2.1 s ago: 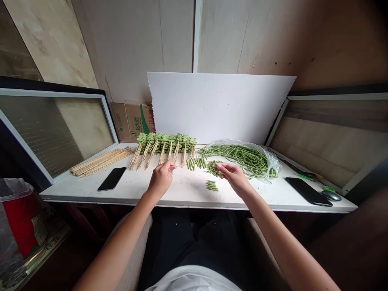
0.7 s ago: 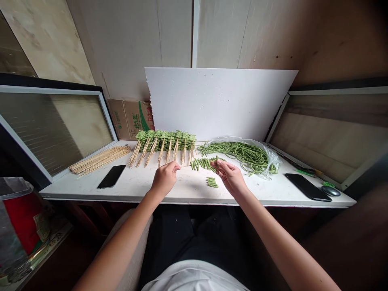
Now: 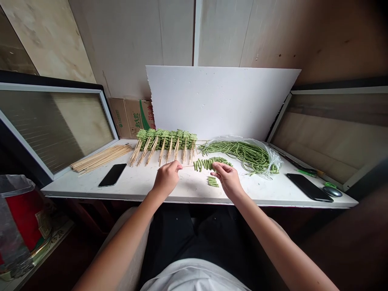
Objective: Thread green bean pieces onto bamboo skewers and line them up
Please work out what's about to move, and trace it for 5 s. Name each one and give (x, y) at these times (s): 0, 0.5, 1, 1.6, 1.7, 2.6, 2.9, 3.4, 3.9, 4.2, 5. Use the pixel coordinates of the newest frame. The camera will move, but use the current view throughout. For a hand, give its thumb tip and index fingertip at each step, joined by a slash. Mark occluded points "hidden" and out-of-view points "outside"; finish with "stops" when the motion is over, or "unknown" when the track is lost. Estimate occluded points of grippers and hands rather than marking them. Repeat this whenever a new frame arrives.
green bean piece: (212, 178) (212, 178) (213, 178) (218, 166) (216, 165) (220, 161) (220, 160) (217, 162) (212, 165) (211, 165) hidden
right hand: (214, 164)/(213, 165) (214, 166)/(212, 163) (213, 176)/(214, 178) (217, 165)/(216, 163) (219, 163)/(217, 162) (222, 160)/(219, 161) (222, 160)/(220, 161) (220, 161)/(218, 162) (215, 165)/(214, 166) (214, 165)/(213, 167) (215, 165)/(212, 162)

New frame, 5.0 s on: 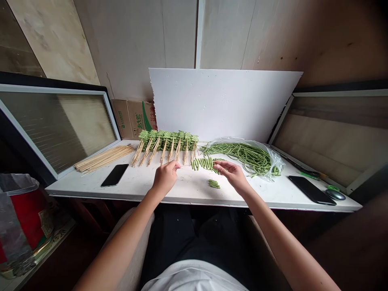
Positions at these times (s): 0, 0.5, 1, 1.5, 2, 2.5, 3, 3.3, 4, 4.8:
green bean piece: (213, 181) (214, 181) (219, 167) (220, 165) (221, 165) (218, 166) (215, 167) hidden hidden hidden
green bean piece: hidden hidden (214, 182) (214, 182) (214, 182) (214, 182) (214, 182) (214, 182) (215, 182) (219, 168)
right hand: (217, 167)/(214, 164) (214, 180)/(213, 182) (219, 165)/(218, 164) (224, 162)/(220, 163) (223, 163)/(220, 163) (222, 165)/(220, 166) (219, 167)/(217, 168) (218, 168)/(217, 168) (214, 182)/(215, 183) (222, 163)/(219, 166)

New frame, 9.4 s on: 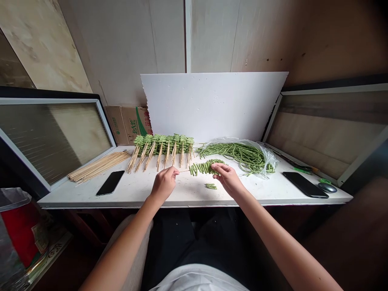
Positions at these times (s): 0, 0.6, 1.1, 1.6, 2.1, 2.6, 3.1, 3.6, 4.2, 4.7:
bamboo skewer loaded with green bean pieces: (196, 169) (198, 168) (179, 153) (145, 147) (147, 142) hidden hidden hidden hidden hidden
left hand: (171, 174)/(178, 176) (175, 174)/(179, 176) (166, 171)/(167, 172) (148, 165)/(148, 165) (157, 147)/(154, 146) (161, 146)/(159, 145) (160, 148)/(159, 146) (162, 150)/(158, 148) (160, 146)/(157, 149) (162, 148)/(160, 150)
right hand: (212, 166)/(212, 166) (216, 163)/(216, 163) (221, 161)/(217, 163) (211, 171)/(211, 177) (215, 181)/(212, 187) (226, 182)/(224, 188) stops

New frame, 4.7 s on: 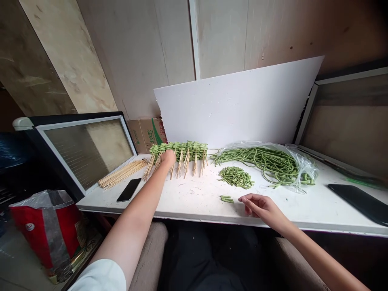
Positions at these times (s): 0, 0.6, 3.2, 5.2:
left hand: (175, 156)/(173, 158) (172, 158)/(170, 159) (112, 186)/(114, 185) (120, 184)/(117, 182)
right hand: (242, 198)/(241, 205) (241, 200)/(240, 207) (233, 201)/(236, 202) (228, 199)/(233, 199)

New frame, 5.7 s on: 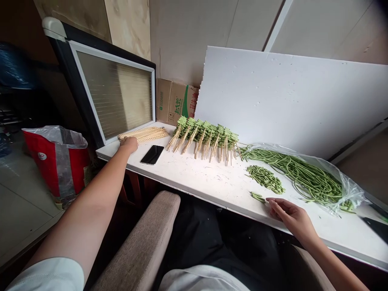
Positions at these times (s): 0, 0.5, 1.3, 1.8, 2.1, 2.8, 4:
bare bamboo skewer: hidden hidden (144, 133) (146, 122) (171, 124) (244, 161) (288, 172)
green bean piece: hidden hidden (258, 195) (258, 195) (258, 195) (259, 195) (344, 172)
left hand: (141, 146)/(137, 143) (141, 147)/(139, 143) (135, 143)/(133, 143) (142, 133)/(140, 135) (176, 131)/(174, 131) (245, 174)/(242, 171) (258, 180)/(253, 184)
right hand: (270, 201)/(267, 200) (270, 202)/(267, 201) (274, 202)/(268, 200) (282, 197)/(274, 194) (269, 193)/(264, 189) (260, 197)/(256, 196) (358, 174)/(331, 168)

